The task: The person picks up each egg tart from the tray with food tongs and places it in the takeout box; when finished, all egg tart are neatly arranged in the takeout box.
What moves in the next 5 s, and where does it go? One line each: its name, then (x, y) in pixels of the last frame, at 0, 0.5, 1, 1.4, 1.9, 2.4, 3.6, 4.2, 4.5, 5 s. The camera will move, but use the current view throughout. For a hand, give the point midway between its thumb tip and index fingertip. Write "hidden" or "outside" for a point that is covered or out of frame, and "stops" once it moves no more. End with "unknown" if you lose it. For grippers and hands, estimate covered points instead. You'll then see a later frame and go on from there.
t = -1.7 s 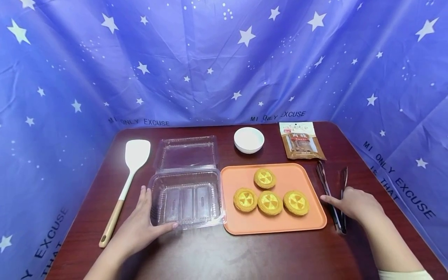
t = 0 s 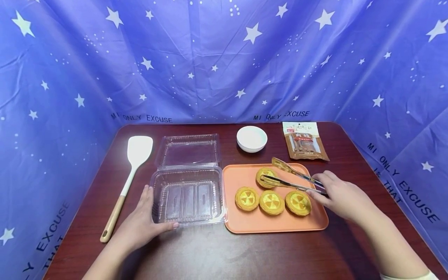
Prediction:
metal food tongs: (298, 178) (295, 183) (294, 183) (292, 176) (271, 173) (239, 179) (191, 189) (194, 188) (206, 180) (243, 164)
yellow egg tart: (267, 177) (267, 177) (266, 176) (263, 169) (241, 166) (208, 176) (169, 190) stops
right hand: (314, 188) (311, 190) (311, 190) (309, 184) (290, 180) (255, 183) (207, 191) (211, 189) (220, 180) (260, 169)

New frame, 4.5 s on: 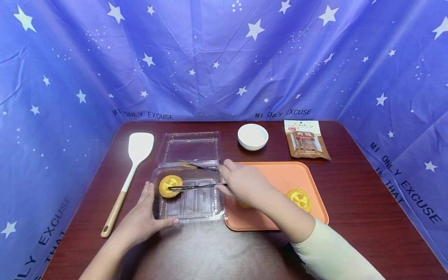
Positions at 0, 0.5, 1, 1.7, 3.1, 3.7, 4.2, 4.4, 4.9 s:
metal food tongs: (206, 177) (243, 162) (271, 178) (278, 196) (254, 184) (223, 195) (208, 201) (205, 201) (209, 198)
yellow egg tart: (248, 195) (248, 195) (248, 195) (248, 195) (223, 183) (194, 200) (183, 204) stops
right hand: (220, 178) (261, 167) (289, 183) (294, 199) (273, 187) (239, 196) (226, 200) (223, 201) (227, 199)

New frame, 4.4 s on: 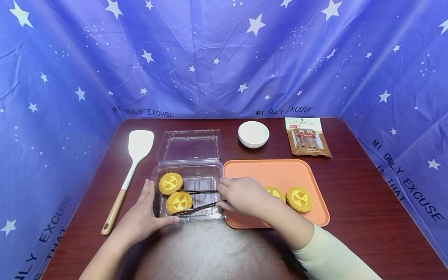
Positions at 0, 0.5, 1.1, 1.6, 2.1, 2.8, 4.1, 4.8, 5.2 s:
metal food tongs: (205, 199) (209, 197) (222, 190) (252, 176) (286, 182) (302, 200) (280, 183) (240, 178) (226, 181)
yellow egg tart: (274, 194) (274, 194) (274, 194) (274, 194) (274, 194) (274, 194) (249, 181) (209, 178) (201, 182)
right hand: (223, 199) (227, 198) (238, 190) (269, 180) (304, 187) (322, 206) (299, 189) (256, 181) (243, 183)

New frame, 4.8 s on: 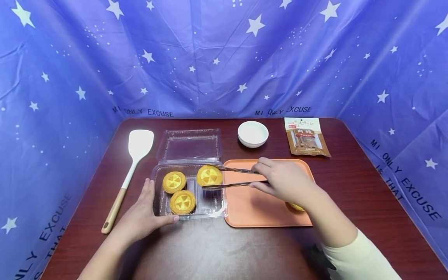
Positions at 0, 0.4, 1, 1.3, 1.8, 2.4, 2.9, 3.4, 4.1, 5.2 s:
metal food tongs: (239, 177) (226, 180) (217, 181) (218, 180) (221, 180) (219, 177) (224, 173) (251, 171) (299, 178) (331, 205)
yellow egg tart: (209, 177) (201, 181) (194, 183) stops
yellow egg tart: (296, 206) (296, 206) (296, 206) (296, 206) (296, 206) (296, 206) (296, 206) (296, 206) (296, 206) (305, 200)
right hand: (256, 180) (243, 182) (232, 183) (232, 183) (236, 182) (230, 180) (236, 176) (266, 174) (317, 184) (353, 213)

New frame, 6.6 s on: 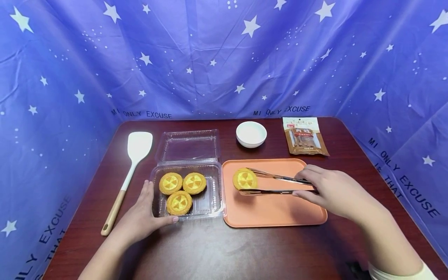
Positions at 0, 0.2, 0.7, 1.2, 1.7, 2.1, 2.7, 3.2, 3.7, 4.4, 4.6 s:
metal food tongs: (280, 184) (267, 182) (240, 187) (228, 189) (224, 188) (225, 188) (233, 181) (239, 187) (270, 173) (344, 175) (350, 180)
yellow egg tart: (245, 180) (232, 181) (210, 192) (204, 199) stops
right hand: (299, 189) (287, 188) (259, 189) (249, 188) (243, 189) (242, 189) (251, 184) (257, 193) (284, 182) (352, 185) (359, 190)

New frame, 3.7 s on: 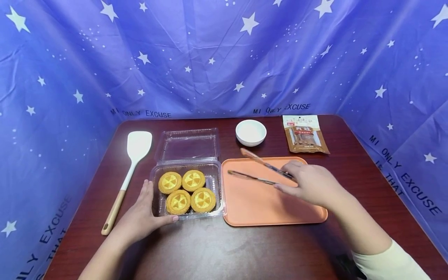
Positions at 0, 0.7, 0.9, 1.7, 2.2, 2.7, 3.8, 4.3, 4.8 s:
metal food tongs: (267, 173) (343, 174) (349, 180) (345, 191) (339, 186) stops
clear plastic hinged takeout box: (188, 173) (188, 173) (188, 173) (188, 173) (188, 173) (188, 173) (186, 170) (184, 181) (183, 182)
right hand: (283, 181) (352, 183) (360, 188) (355, 201) (344, 186) (263, 155) (222, 159) (223, 158) (227, 158)

